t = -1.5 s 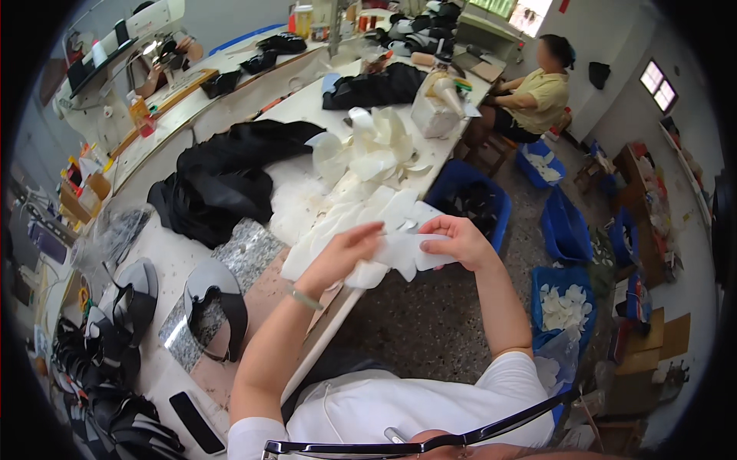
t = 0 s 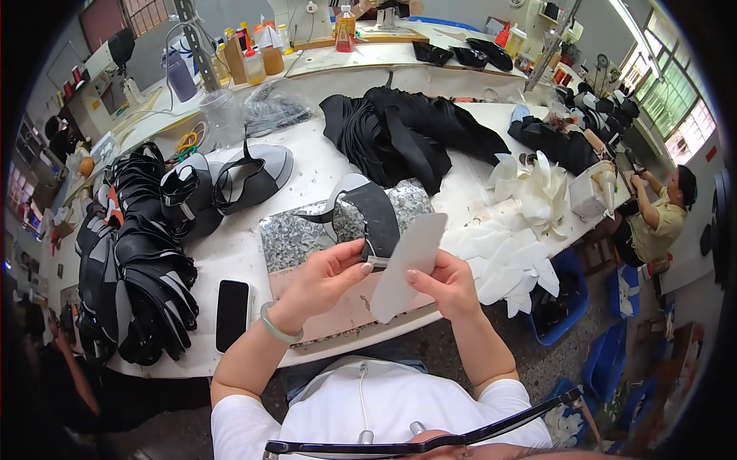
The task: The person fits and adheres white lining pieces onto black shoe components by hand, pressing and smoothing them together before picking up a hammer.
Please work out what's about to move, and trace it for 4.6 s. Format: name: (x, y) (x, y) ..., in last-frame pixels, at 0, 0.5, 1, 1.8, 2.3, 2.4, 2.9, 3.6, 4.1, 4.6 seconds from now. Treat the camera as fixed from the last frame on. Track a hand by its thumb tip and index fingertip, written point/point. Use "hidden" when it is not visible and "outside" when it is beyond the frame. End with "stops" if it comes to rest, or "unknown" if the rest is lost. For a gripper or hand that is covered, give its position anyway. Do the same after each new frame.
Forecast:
black and grey shoe upper: (366, 216) (368, 213) (367, 212) (350, 228) (317, 225) (315, 225) (306, 247) (309, 253) (383, 223) (375, 233)
white lining piece: (409, 267) (396, 259) (392, 258) (359, 274) (336, 253) (336, 254) (328, 275) (328, 292) (319, 275) (329, 290)
left hand: (367, 271)/(373, 243) (367, 272)/(379, 243) (368, 272)/(377, 243) (347, 284)/(350, 266) (333, 259)/(327, 239) (332, 262)/(327, 241) (323, 276)/(322, 264) (317, 294)/(322, 287) (315, 313)/(310, 297) (312, 309)/(313, 301)
right hand: (411, 276)/(406, 257) (399, 268)/(398, 252) (394, 267)/(393, 255) (361, 272)/(367, 229) (353, 277)/(364, 260) (350, 279)/(358, 272) (339, 280)/(350, 276) (330, 294)/(334, 283) (355, 270)/(358, 271) (368, 285)/(376, 290)

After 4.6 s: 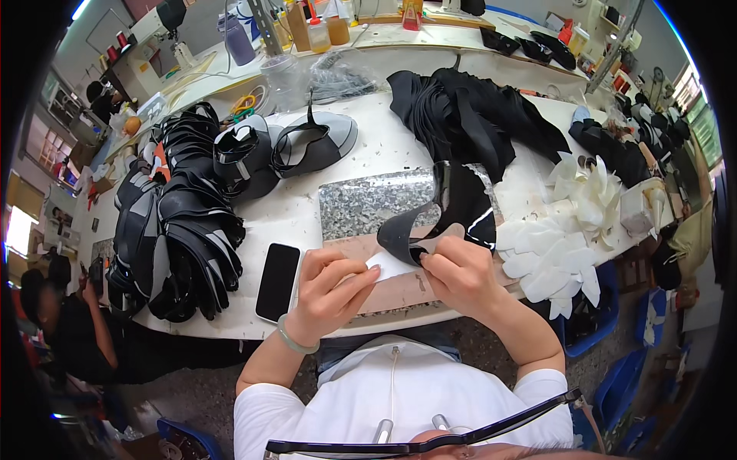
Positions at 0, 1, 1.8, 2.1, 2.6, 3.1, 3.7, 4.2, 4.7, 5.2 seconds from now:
black and grey shoe upper: (443, 213) (405, 176) (428, 194) (426, 204) (406, 251) (399, 250) (395, 245) (403, 266) (404, 271) (401, 287)
left hand: (370, 282)/(375, 273) (378, 228)/(386, 210) (380, 213)/(373, 177) (393, 261)/(373, 166) (387, 295)/(400, 279) (392, 302)/(396, 293) (396, 295)/(396, 292) (401, 301)/(401, 293) (408, 299)/(407, 295) (412, 299)/(409, 297)
right hand: (431, 264)/(440, 270) (423, 230)/(418, 213) (473, 166)/(472, 144) (474, 196)/(470, 163) (434, 302)/(431, 283) (417, 306)/(417, 298) (422, 297)/(424, 294) (424, 303)/(426, 297) (434, 301)/(431, 295) (445, 307)/(443, 302)

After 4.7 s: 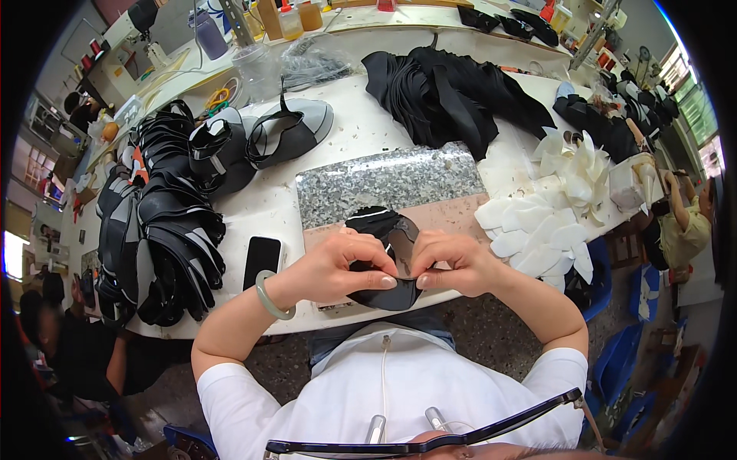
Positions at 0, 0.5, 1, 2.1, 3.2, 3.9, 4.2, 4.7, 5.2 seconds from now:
black and grey shoe upper: (385, 255) (382, 272) (414, 209) (376, 280) (365, 254) (340, 238) (345, 232) (316, 231) (363, 236)
white lining piece: hidden hidden hidden hidden hidden (374, 228) (373, 222) (372, 228) (381, 247)
left hand: (391, 285)/(389, 280) (394, 284)/(391, 282) (393, 267)/(395, 269) (396, 342)/(396, 334) (366, 198)/(366, 183) (369, 199)/(378, 203) (368, 199)/(363, 207) (370, 211)/(373, 203) (362, 210)/(369, 215)
right hand: (419, 285)/(415, 280) (430, 292)/(428, 286) (416, 274)/(418, 268) (420, 330)/(418, 326) (396, 167)/(396, 185) (389, 198)/(386, 202) (388, 202)/(385, 210) (390, 196)/(389, 212) (382, 209)/(386, 217)

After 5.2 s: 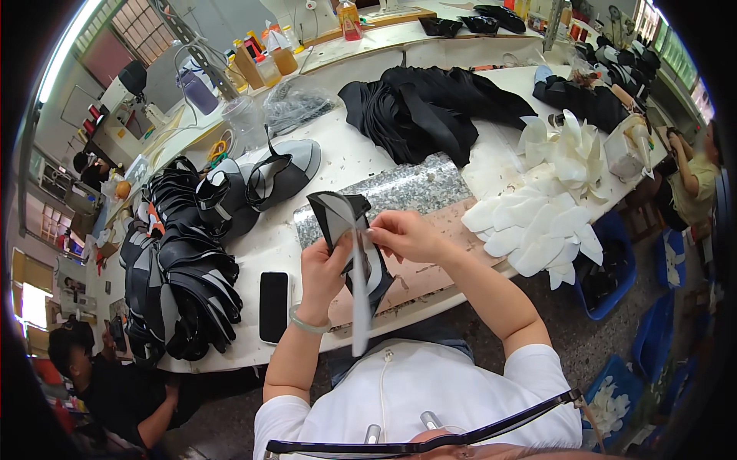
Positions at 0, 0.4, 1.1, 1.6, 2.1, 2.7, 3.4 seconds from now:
black and grey shoe upper: (355, 259) (352, 275) (342, 250) (349, 265) (350, 284) (296, 328) (310, 329)
white lining piece: (373, 267) (379, 273) hidden hidden (383, 286) (316, 313) (340, 321)
wooden-handled hammer: (558, 120) (558, 120) (558, 120) (571, 131) (578, 121) (472, 182) (362, 297)
left hand: (349, 235)/(357, 239) (369, 252)/(374, 246) (365, 247)/(370, 240) (379, 243)/(380, 238) (377, 261)/(374, 253) (320, 323)/(307, 310) (332, 320)/(326, 321)
right hand: (369, 231)/(375, 239) (382, 241)/(386, 247) (595, 133)/(592, 131) (584, 135)/(587, 133) (575, 122)/(579, 117) (476, 194)/(466, 184) (360, 303)/(330, 291)

